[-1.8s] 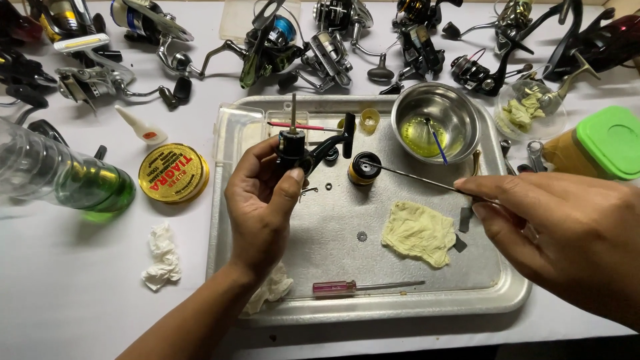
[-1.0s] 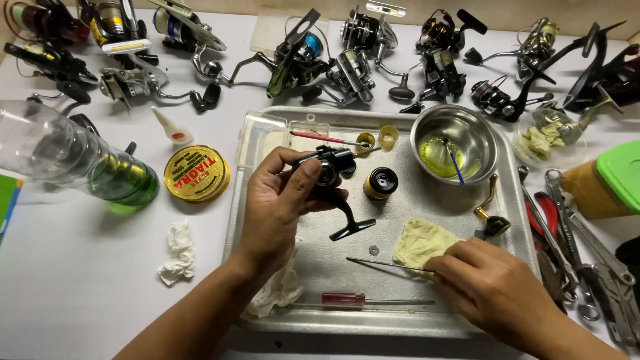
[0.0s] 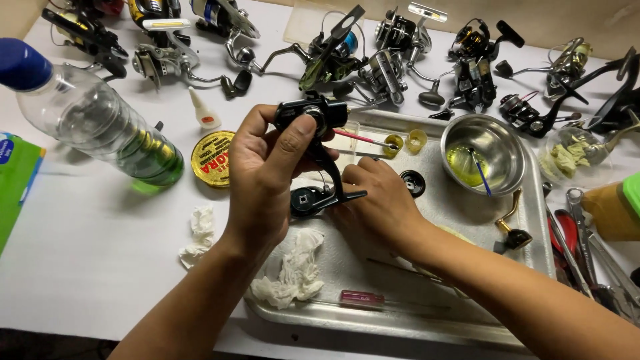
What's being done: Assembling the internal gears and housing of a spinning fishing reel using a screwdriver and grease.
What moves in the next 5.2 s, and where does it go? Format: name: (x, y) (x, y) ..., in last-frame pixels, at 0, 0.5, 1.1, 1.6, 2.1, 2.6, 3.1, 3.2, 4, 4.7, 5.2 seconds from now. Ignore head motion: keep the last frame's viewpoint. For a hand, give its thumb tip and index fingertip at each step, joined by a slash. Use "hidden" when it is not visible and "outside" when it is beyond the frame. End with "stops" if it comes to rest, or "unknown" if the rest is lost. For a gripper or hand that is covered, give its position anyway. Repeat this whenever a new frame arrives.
black spinning reel body: (313, 122) (357, 163) (419, 269) (419, 276) (433, 285) (434, 292) (417, 233) (401, 208) (357, 171) (395, 202) (397, 205)
long screwdriver with clear handle: (425, 273) (425, 273) (425, 273) (425, 273) (425, 273) (425, 273) (425, 273) (425, 273) (425, 273) (455, 281) (486, 289)
left hand: (308, 122)/(300, 126) (359, 161)/(353, 153) (432, 277)/(422, 268) (431, 279)/(420, 273) (440, 293)/(455, 273) (444, 304)/(460, 285) (418, 235)/(421, 223) (402, 208)/(401, 199) (348, 168)/(337, 142) (380, 185)/(386, 176) (382, 187)/(392, 181)
right hand: (329, 198)/(346, 199) (375, 238)/(379, 236) (449, 245)/(441, 250) (434, 249)/(423, 249) (477, 257)/(467, 254) (487, 277)/(476, 274) (483, 244)/(479, 241) (471, 239)/(469, 238) (438, 238)/(440, 230) (481, 301)/(478, 285) (543, 302)/(528, 287)

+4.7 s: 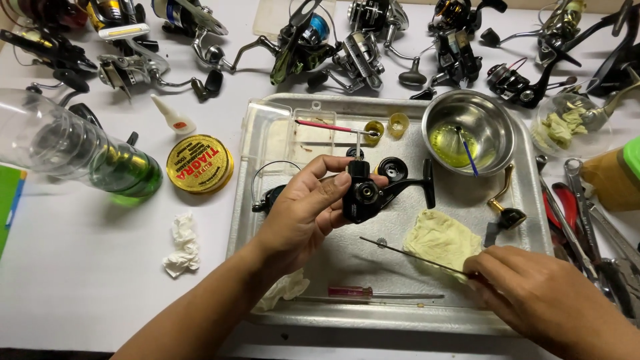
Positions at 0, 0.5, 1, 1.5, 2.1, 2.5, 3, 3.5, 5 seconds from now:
black spinning reel body: (365, 194) (368, 198) (379, 203) (381, 206) (382, 206) (381, 205) (381, 206) (374, 202) (363, 188)
long screwdriver with clear handle: (445, 268) (476, 275) (524, 234) (523, 236) (518, 237) (518, 237) (522, 240) (522, 235) (486, 222)
left hand: (347, 178)/(355, 167) (349, 181)/(363, 172) (367, 210)/(375, 174) (371, 213)/(380, 177) (370, 214)/(380, 179) (369, 213)/(377, 178) (374, 218)/(379, 181) (369, 214)/(370, 178) (359, 205)/(359, 166)
right hand: (472, 287)/(469, 270) (535, 284)/(520, 269) (602, 254)/(592, 237) (585, 258)/(580, 237) (587, 259)/(582, 238) (585, 255)/(580, 237) (572, 273)/(568, 233) (540, 241)/(565, 227) (527, 248)/(492, 216)

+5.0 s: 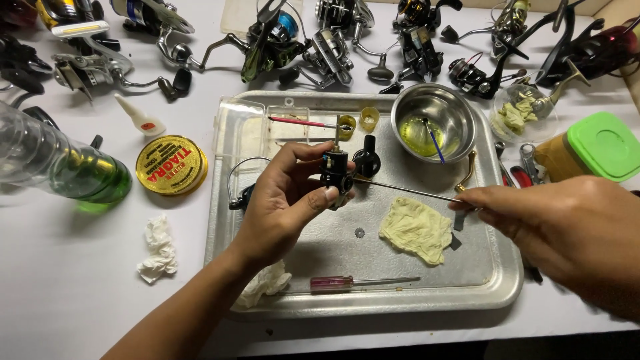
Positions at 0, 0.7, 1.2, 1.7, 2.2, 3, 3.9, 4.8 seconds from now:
black spinning reel body: (338, 177) (333, 173) (339, 172) (336, 174) (331, 169) (326, 165) stops
long screwdriver with clear handle: (450, 199) (455, 185) (458, 196) (452, 192) (458, 179) (451, 170) (450, 166) (437, 169)
left hand: (334, 193)/(332, 156) (330, 187)/(325, 151) (333, 191)/(331, 148) (331, 187)/(329, 149) (328, 183)/(319, 146) (326, 184)/(313, 146) (319, 178)/(307, 144) (322, 181)/(309, 148)
right hand: (489, 223)/(457, 197) (485, 194)/(481, 177) (490, 207)/(476, 214) (486, 205)/(468, 177) (478, 193)/(490, 161) (485, 172)/(510, 179) (483, 171)/(503, 162) (446, 168)/(455, 162)

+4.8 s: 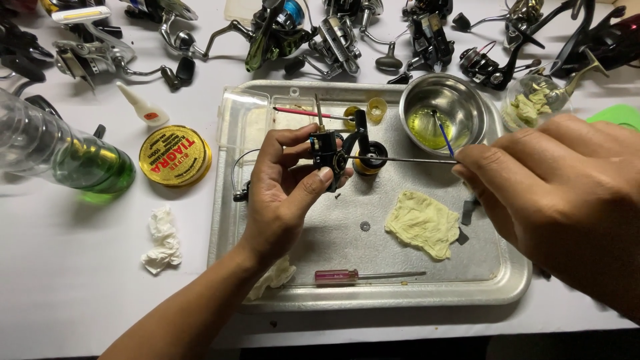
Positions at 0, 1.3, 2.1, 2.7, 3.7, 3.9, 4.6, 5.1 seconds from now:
long screwdriver with clear handle: (450, 162) (409, 247) (400, 253) (400, 253) (415, 226) (431, 186) (447, 168) (469, 160)
tiny dark screw: (338, 195) (338, 195) (349, 171) (349, 169) hidden hidden hidden hidden
left hand: (329, 173)/(316, 139) (312, 165)/(308, 132) (326, 177)/(325, 141) stops
right hand: (459, 161)/(469, 154) (420, 252)/(422, 242) (350, 175)/(358, 165) (355, 169)/(359, 164) (423, 235)/(421, 227) (449, 187)/(441, 181) (426, 159)/(432, 167) (432, 144)/(430, 162)

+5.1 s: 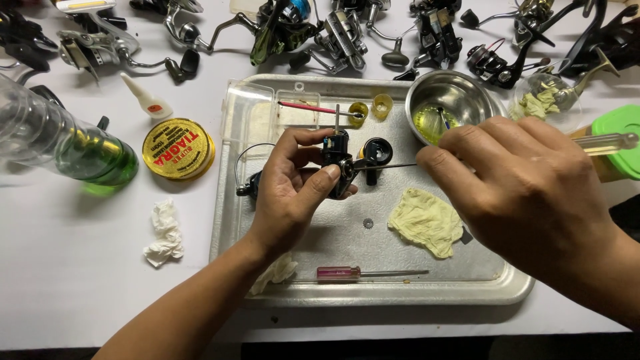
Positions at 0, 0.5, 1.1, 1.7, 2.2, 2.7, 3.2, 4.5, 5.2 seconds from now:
black spinning reel body: (339, 163) (338, 163) (336, 159) (340, 162) (341, 161) (339, 161) (338, 159) (331, 154) (323, 152)
long screwdriver with clear handle: (480, 157) (479, 165) (406, 254) (414, 251) stops
tiny dark screw: hidden hidden hidden (356, 166) (356, 166) (355, 166) (353, 163) (342, 191) (342, 191)
left hand: (335, 170)/(332, 141) (334, 169)/(329, 139) (326, 163)/(323, 136) (336, 170)/(334, 137) (338, 169)/(335, 136) (337, 168)/(334, 137) (332, 165)/(329, 135) (322, 157)/(316, 131) (314, 157)/(304, 125)
right hand: (441, 140)/(439, 159) (429, 141)/(433, 163) (382, 253)/(393, 249) (360, 167)/(365, 163) (363, 167)/(363, 165) (362, 164)/(364, 165) (358, 163)/(363, 163) (400, 197)/(405, 195) (381, 269)/(394, 265)

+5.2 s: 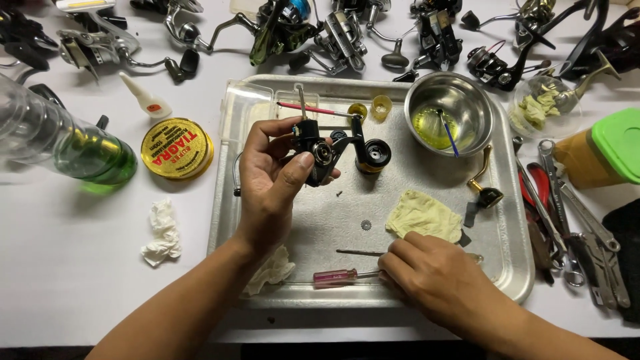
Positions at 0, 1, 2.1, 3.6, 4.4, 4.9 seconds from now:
black spinning reel body: (318, 153) (340, 169) (344, 170) (345, 171) (329, 158) (319, 151)
small screwdriver with pink handle: (366, 275) (453, 122) (453, 128) (454, 149) (416, 129) (367, 257)
left hand: (308, 158)/(300, 126) (332, 172)/(329, 145) (337, 173)/(334, 146) (341, 177)/(335, 150) (321, 161)/(313, 140) (308, 154)/(301, 132)
right hand: (376, 271)/(390, 267) (401, 148)/(407, 141) (403, 151)/(408, 144) (391, 174)/(403, 164) (392, 170)/(393, 151) (382, 260)/(389, 261)

